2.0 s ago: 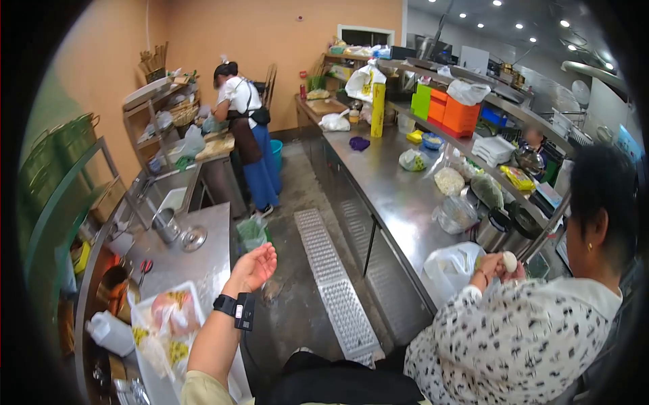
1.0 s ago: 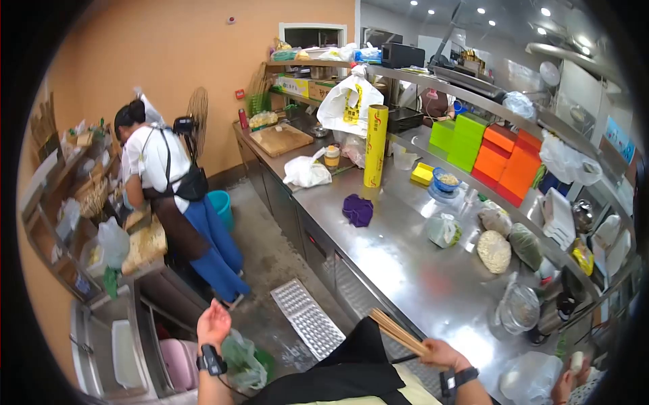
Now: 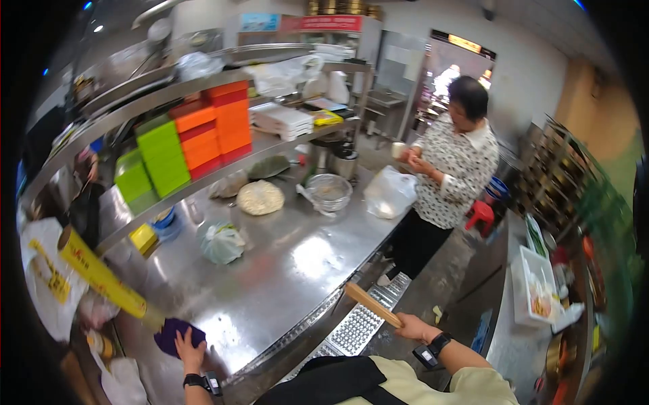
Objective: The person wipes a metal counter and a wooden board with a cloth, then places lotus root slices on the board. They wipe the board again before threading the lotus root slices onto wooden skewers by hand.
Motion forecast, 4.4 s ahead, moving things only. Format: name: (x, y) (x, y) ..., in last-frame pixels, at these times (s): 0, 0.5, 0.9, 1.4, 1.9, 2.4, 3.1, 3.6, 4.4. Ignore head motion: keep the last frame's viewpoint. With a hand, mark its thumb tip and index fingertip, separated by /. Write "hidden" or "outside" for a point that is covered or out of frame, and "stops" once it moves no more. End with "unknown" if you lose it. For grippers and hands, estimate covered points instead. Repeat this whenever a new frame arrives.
bundle of wooden skewers: (379, 309) (356, 302) (341, 273) (369, 260) (317, 280) (265, 274) (326, 280) (365, 281) hidden
purple cloth: (178, 336) (206, 340) (190, 367) (329, 251) (179, 309) (188, 246) (227, 262) (266, 275) hidden
left hand: (203, 347)/(188, 330) (227, 361)/(219, 353) (218, 368)/(196, 361) (334, 270)/(335, 257) (198, 319)/(185, 309) (198, 255)/(192, 242) unknown
right hand: (392, 331)/(393, 321) (367, 325)/(367, 311) (360, 293)/(357, 280) (391, 282)/(388, 276) (351, 286)/(345, 280) (293, 278)/(290, 269) unknown

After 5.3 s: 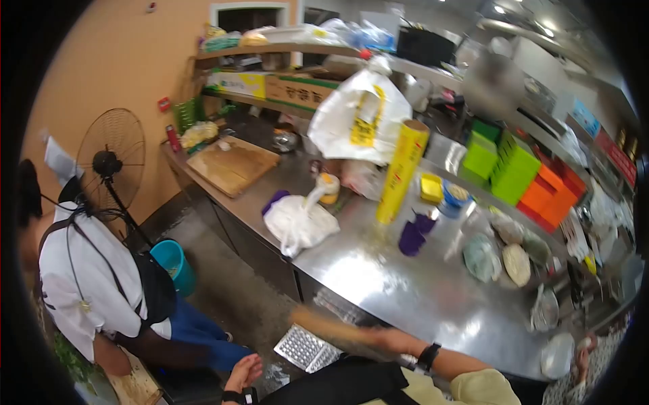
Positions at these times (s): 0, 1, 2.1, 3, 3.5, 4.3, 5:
bundle of wooden skewers: (340, 331) (214, 171) (203, 146) (217, 137) stops
left hand: (253, 358)/(256, 355) (216, 163)/(221, 165) (189, 150)/(189, 147) (221, 142)/(222, 142) (218, 143)/(222, 140) (216, 146)/(218, 144) (212, 141)/(214, 142)
right hand: (375, 340)/(368, 325) (235, 177)/(234, 170) (225, 145)/(228, 141) (226, 151)/(231, 149) (228, 152)/(233, 150) (220, 156)/(227, 152) (214, 151)/(219, 147)

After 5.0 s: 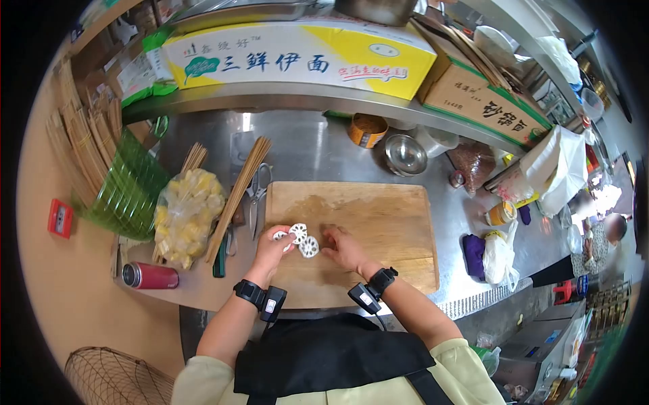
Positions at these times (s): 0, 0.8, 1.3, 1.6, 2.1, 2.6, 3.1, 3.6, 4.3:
purple cloth: (474, 256) (474, 256) (474, 256) (474, 256) (474, 256) (478, 237) (417, 209) (319, 228) (438, 220)
white lotus root slices: (299, 239) (294, 249) (319, 240) (342, 239) (300, 254) (260, 273) stops
left hand: (294, 235)/(293, 231) (284, 249)/(286, 246) (318, 237)/(321, 230) (338, 237)/(344, 233) (304, 245)/(303, 240) (267, 268)/(264, 263) (267, 267)/(262, 258) (268, 268)/(265, 258) (266, 268)/(258, 257)
right hand: (324, 252)/(323, 235) (303, 250)/(306, 245) (325, 244)/(323, 236) (331, 244)/(326, 240) (416, 247)/(419, 226) (487, 231)/(483, 230) (395, 204)/(402, 192) (299, 260)/(290, 247) (444, 209)/(450, 195)

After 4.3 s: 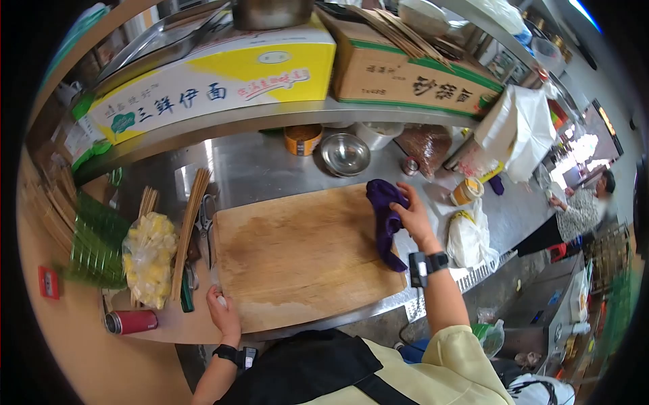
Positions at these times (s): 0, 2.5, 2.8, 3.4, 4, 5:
purple cloth: (386, 218) (356, 201) (340, 215) (292, 312) (246, 213) (403, 200)
white lotus root slices: (221, 301) hidden (223, 327) (230, 333) (233, 332) (265, 290)
left hand: (225, 297)/(215, 288) (223, 297)/(215, 291) (227, 321)/(221, 320) (232, 325)/(228, 323) (235, 325)/(228, 321) (267, 285)/(263, 279)
right hand: (389, 205)/(395, 188) (393, 218)/(389, 195) (350, 247)/(352, 215) (326, 316)/(308, 311) (258, 240)/(256, 238) (429, 213)/(425, 201)

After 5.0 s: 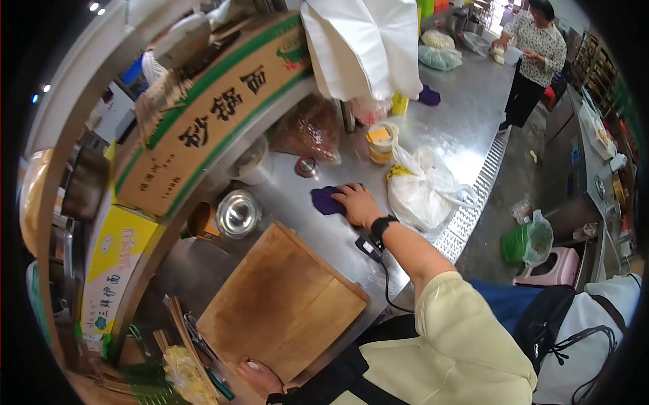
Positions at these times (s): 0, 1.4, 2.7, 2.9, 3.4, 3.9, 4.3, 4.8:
purple cloth: (329, 200) (386, 221) (393, 226) (393, 226) (393, 226) (393, 226) (393, 226) (416, 180)
filled white plastic bag: (422, 192) (422, 192) (422, 192) (425, 157) (423, 142) (404, 144) stops
small jar with orange label: (381, 143) (381, 143) (381, 143) (381, 143) (374, 141) (354, 132) stops
right hand: (347, 208)/(333, 199) (403, 228)/(393, 208) (434, 188)/(444, 178) (428, 171)/(435, 161) (381, 147)/(385, 144) (382, 159)/(382, 147) (388, 168)/(386, 153) (425, 197)/(421, 182)

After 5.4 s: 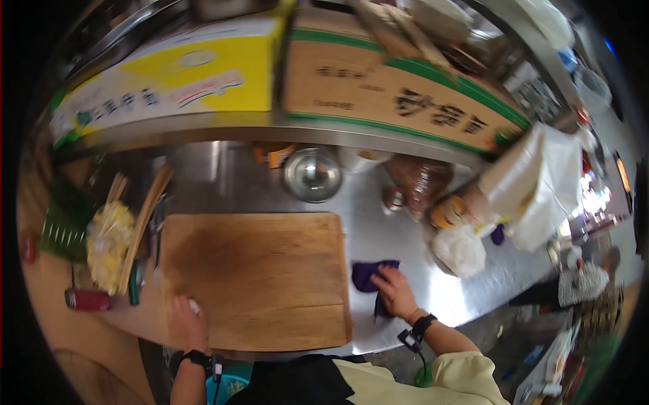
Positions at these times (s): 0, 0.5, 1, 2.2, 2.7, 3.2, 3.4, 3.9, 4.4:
purple cloth: (373, 280) (360, 227) (374, 283) hidden hidden (372, 288) stops
white lotus root slices: (194, 306) (191, 307) (182, 275) hidden hidden hidden (188, 282) (186, 280) (184, 277)
left hand: (193, 305)/(189, 299) (195, 307)/(188, 301) (178, 279)/(180, 266) unknown
right hand: (383, 291)/(373, 277) (357, 240)/(354, 217) (362, 313)/(370, 296) unknown

